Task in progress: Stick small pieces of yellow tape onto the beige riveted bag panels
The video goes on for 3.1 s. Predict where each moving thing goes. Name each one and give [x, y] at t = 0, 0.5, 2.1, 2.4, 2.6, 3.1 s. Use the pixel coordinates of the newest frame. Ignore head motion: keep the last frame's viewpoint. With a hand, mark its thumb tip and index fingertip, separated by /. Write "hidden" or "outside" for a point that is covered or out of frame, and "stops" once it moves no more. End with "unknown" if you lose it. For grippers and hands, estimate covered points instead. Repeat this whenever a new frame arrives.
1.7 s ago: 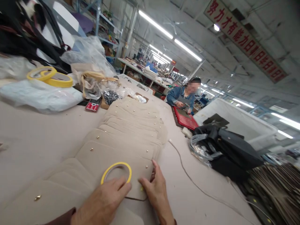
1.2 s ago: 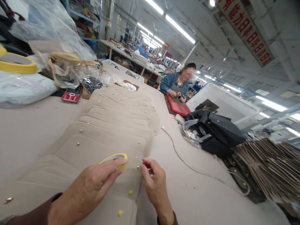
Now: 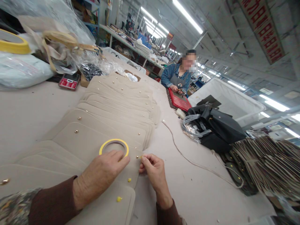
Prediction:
yellow tape roll: [114, 152] [113, 154] [107, 144] [109, 142] [111, 145] [108, 147]
left hand: [118, 161]/[123, 168] [116, 167]/[120, 172] [109, 155]/[115, 159] [115, 153]/[128, 146] [117, 156]/[130, 143] [115, 155]/[121, 159]
right hand: [140, 156]/[140, 160] [137, 158]/[135, 163] [137, 143]/[137, 144] [136, 146]/[133, 147] [128, 155]/[123, 153] [130, 159]/[122, 161]

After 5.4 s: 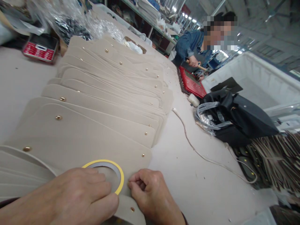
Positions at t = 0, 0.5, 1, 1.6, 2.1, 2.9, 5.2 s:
yellow tape roll: hidden hidden hidden [115, 162] [105, 162] [113, 148] [97, 143]
right hand: [132, 185]/[127, 189] [135, 186]/[129, 192] [137, 174]/[131, 175] [137, 181]/[124, 187] [138, 166]/[134, 174] [144, 155]/[140, 161] [132, 162]/[123, 161]

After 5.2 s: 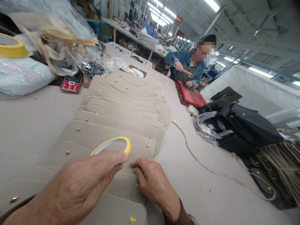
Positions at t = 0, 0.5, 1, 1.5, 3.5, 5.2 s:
yellow tape roll: [111, 151] [119, 157] [119, 166] [122, 159] [110, 176] [120, 163]
left hand: [118, 169]/[126, 164] [128, 172]/[137, 156] [125, 178]/[139, 171] [130, 176]/[134, 180] [109, 197]/[121, 201] [123, 178]/[133, 182]
right hand: [137, 171]/[129, 169] [143, 169]/[138, 164] [143, 178]/[134, 185] [144, 164]/[146, 167] [145, 177]/[144, 168] [145, 166]/[146, 170]

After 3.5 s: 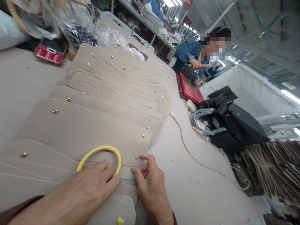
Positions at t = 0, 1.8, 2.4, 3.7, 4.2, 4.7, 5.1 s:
yellow tape roll: [99, 166] [111, 153] [111, 152] [114, 153] [113, 146] [112, 148] [111, 151]
left hand: [97, 188]/[110, 191] [113, 170]/[125, 175] [111, 168]/[119, 175] [119, 167]/[132, 165] [119, 160]/[125, 168] [111, 163]/[121, 168] [110, 167]/[120, 172]
right hand: [138, 168]/[137, 159] [139, 159]/[139, 162] [137, 157]/[134, 161] [134, 168]/[125, 174] [135, 152]/[133, 156] [142, 136]/[140, 140] [142, 135]/[146, 131]

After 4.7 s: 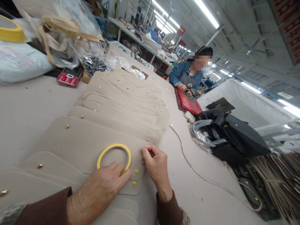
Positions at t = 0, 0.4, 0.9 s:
yellow tape roll: [114, 161] [113, 164] [110, 173]
left hand: [113, 177]/[122, 182] [112, 181]/[121, 187] [106, 191]/[120, 196]
right hand: [143, 149]/[141, 152] [142, 147]/[146, 144] [145, 151]/[141, 151]

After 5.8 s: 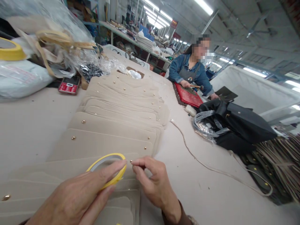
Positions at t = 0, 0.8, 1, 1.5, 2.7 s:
yellow tape roll: [106, 171] [101, 169] [104, 173] [104, 170] [94, 156]
left hand: [108, 190]/[120, 166] [111, 176]/[117, 181] [112, 180]/[121, 185] [105, 188]/[118, 190] [101, 169]/[112, 159]
right hand: [136, 168]/[130, 165] [127, 175]/[121, 180] [132, 160]/[134, 165] [133, 161]/[130, 166] [132, 160]/[129, 162]

